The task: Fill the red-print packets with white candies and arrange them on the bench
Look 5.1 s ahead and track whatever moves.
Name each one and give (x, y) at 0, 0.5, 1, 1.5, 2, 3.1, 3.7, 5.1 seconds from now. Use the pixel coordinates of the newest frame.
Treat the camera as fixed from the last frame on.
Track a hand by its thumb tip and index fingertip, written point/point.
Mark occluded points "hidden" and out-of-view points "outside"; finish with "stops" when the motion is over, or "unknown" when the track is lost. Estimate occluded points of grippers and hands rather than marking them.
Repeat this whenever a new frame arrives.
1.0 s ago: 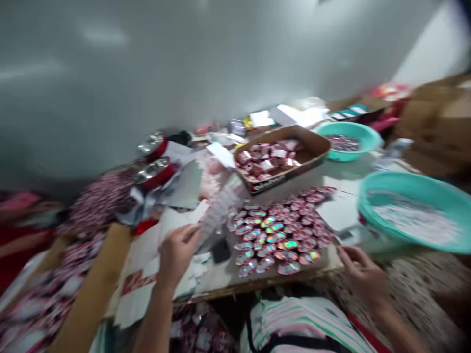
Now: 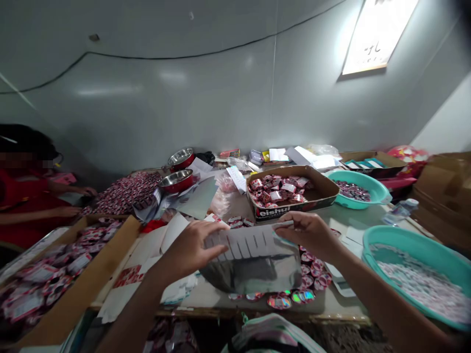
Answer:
holographic sticker sheet: (254, 260) (254, 280) (254, 289) (252, 288) (245, 289) (226, 286) (222, 280) (206, 242)
narrow sticker strip: hidden hidden hidden hidden hidden (287, 191) (249, 224) (312, 278)
left hand: (229, 246)/(231, 232) (260, 236)/(265, 242) (253, 235)/(259, 244) (250, 238)/(256, 247) (243, 241)/(251, 249) (221, 237)/(226, 243) (222, 230)/(227, 238) (309, 280)/(308, 282)
right hand: (274, 231)/(275, 231) (271, 239)/(259, 230) (268, 244)/(258, 238) (266, 245)/(251, 236) (260, 247)/(244, 237) (295, 202)/(290, 193) (259, 233)/(252, 215) (320, 274)/(322, 278)

